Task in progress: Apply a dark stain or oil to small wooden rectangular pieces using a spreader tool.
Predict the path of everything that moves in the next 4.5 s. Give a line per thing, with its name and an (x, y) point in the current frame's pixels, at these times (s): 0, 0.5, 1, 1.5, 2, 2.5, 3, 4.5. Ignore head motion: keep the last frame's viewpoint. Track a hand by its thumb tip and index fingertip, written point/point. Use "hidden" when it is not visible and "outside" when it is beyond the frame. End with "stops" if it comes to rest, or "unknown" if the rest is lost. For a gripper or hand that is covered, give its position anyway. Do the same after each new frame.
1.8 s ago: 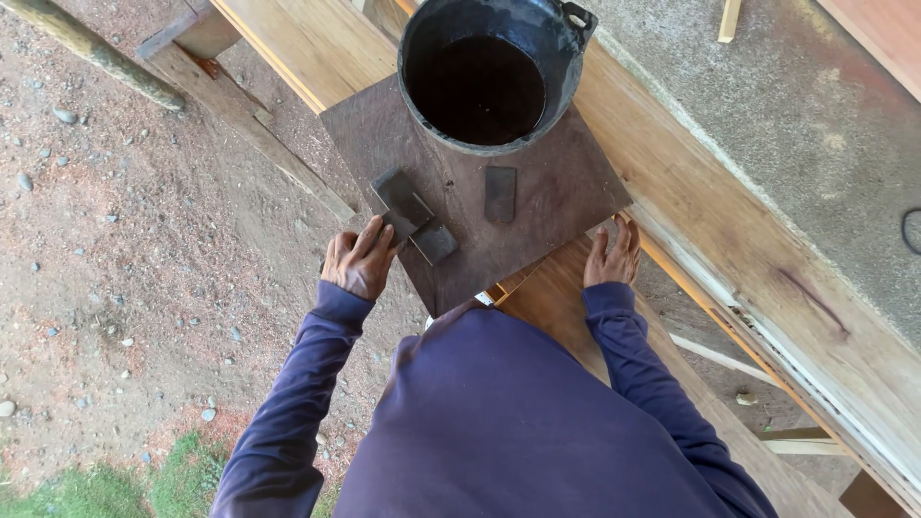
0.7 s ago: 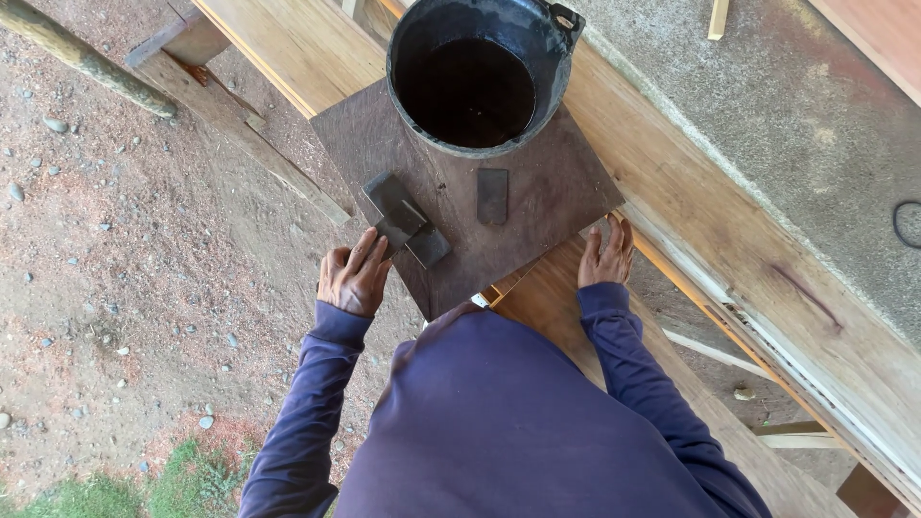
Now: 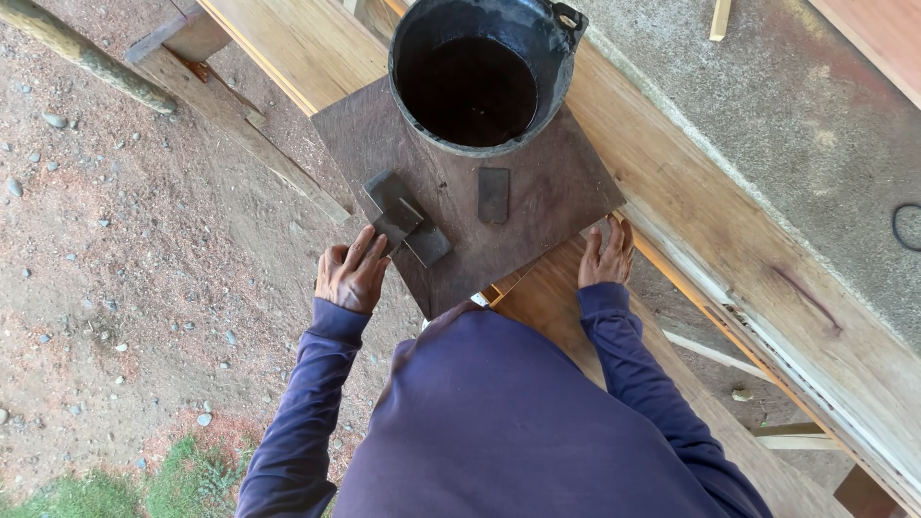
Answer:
right hand: (595, 228)/(611, 216) (597, 229)/(613, 217) (596, 230)/(613, 216) (597, 229)/(613, 216) (596, 229)/(612, 217) (596, 230)/(613, 216) (597, 235)/(611, 236) (598, 231)/(605, 229)

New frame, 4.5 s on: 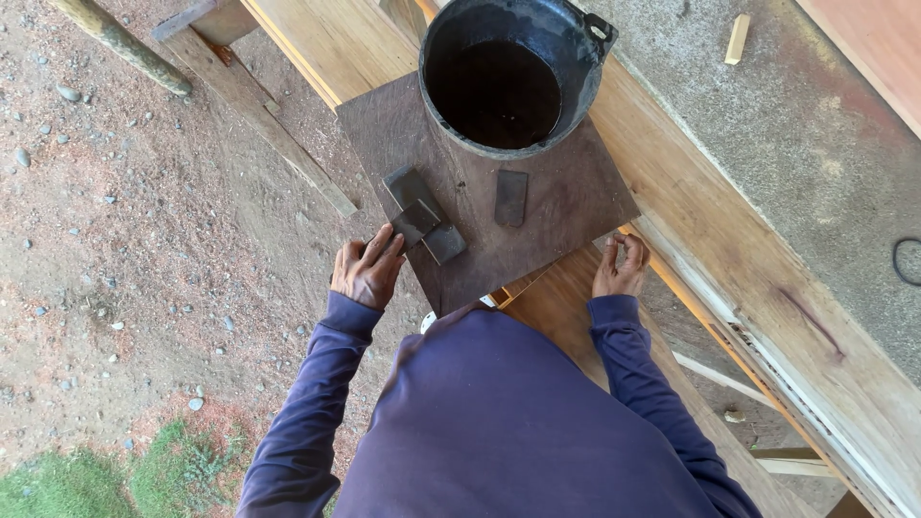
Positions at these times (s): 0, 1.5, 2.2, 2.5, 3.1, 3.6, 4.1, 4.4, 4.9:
left hand: (401, 260)/(399, 236) (399, 261)/(401, 236) (402, 260)/(404, 237) (396, 239)/(396, 216) (400, 261)/(408, 241) (398, 245)/(403, 224) (404, 254)/(409, 234) (400, 252)/(403, 232) (397, 243)/(400, 220)

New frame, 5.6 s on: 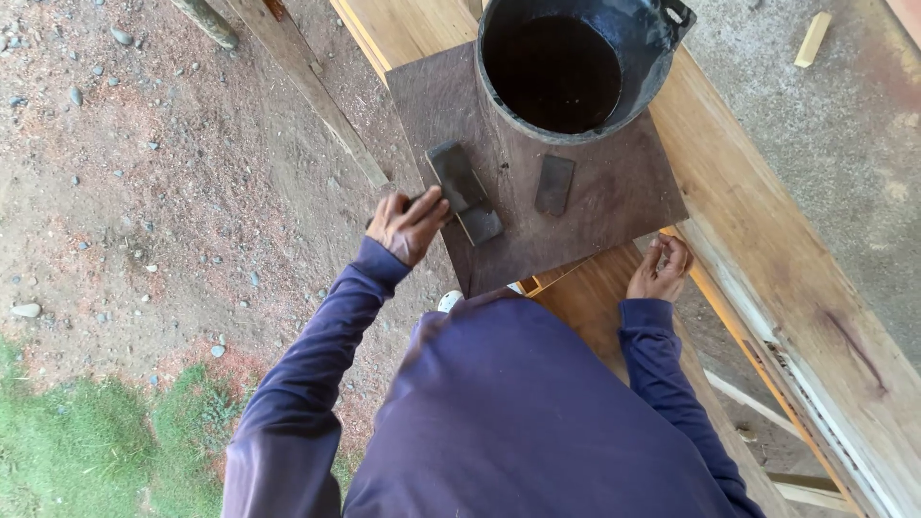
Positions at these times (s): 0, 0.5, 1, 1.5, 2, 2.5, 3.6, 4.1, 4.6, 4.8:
dark flat metal plane blade: (450, 199) (444, 200) (456, 207) (447, 194) (455, 204) (452, 197) (455, 205) (452, 191) (434, 194) (433, 212)
left hand: (436, 225)/(445, 205) (428, 225)/(438, 206) (440, 233)/(450, 213) (436, 223)/(442, 200) (442, 233)/(449, 211) (439, 224)/(445, 203) (443, 232)/(451, 211) (442, 218)/(448, 197) (410, 195)/(430, 184) (409, 201)/(436, 206)

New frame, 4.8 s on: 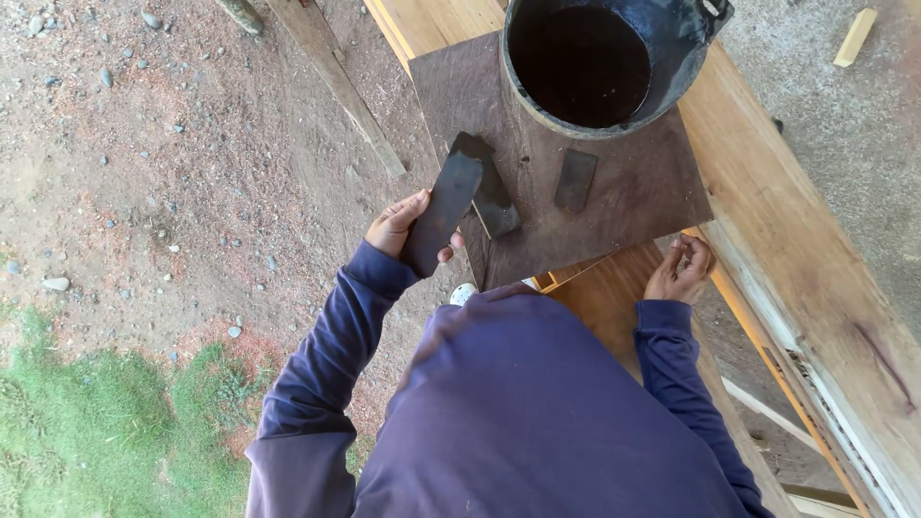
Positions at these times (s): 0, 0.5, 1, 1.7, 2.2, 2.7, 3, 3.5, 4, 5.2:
dark flat metal plane blade: (445, 204) (455, 194) (556, 49) (545, 56) (536, 62) (525, 81) (525, 85) (520, 79) (523, 79) (482, 109)
left hand: (421, 192)/(448, 199) (433, 185)/(456, 184) (541, 66)/(541, 61) (550, 54)/(552, 56) (538, 48)/(526, 58) (527, 70)/(516, 76) (523, 72)/(521, 75) (513, 65)/(515, 69) (509, 68)/(512, 76) (472, 146)/(471, 120)

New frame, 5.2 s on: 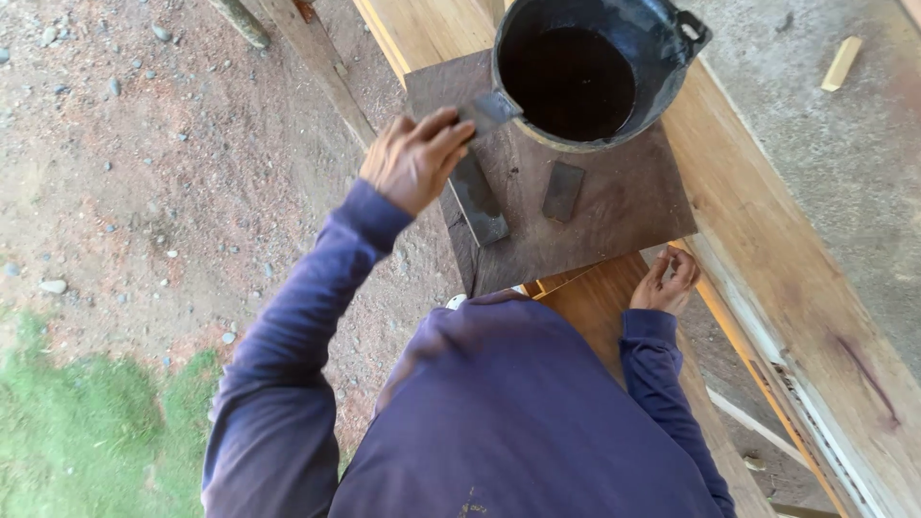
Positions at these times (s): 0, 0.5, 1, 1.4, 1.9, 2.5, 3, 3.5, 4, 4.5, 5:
dark flat metal plane blade: (472, 119) (443, 200) (442, 201) (442, 201) (437, 193) (444, 210) (449, 222) (455, 199) (448, 195) (452, 209) (460, 225)
left hand: (462, 154)/(461, 130) (422, 233)/(450, 206) (421, 233)/(449, 207) (418, 235)/(449, 209) (416, 226)/(446, 199) (422, 243)/(454, 216) (426, 253)/(461, 228) (429, 230)/(463, 206) (427, 225)/(457, 201) (431, 237)/(460, 217) (433, 252)/(467, 233)

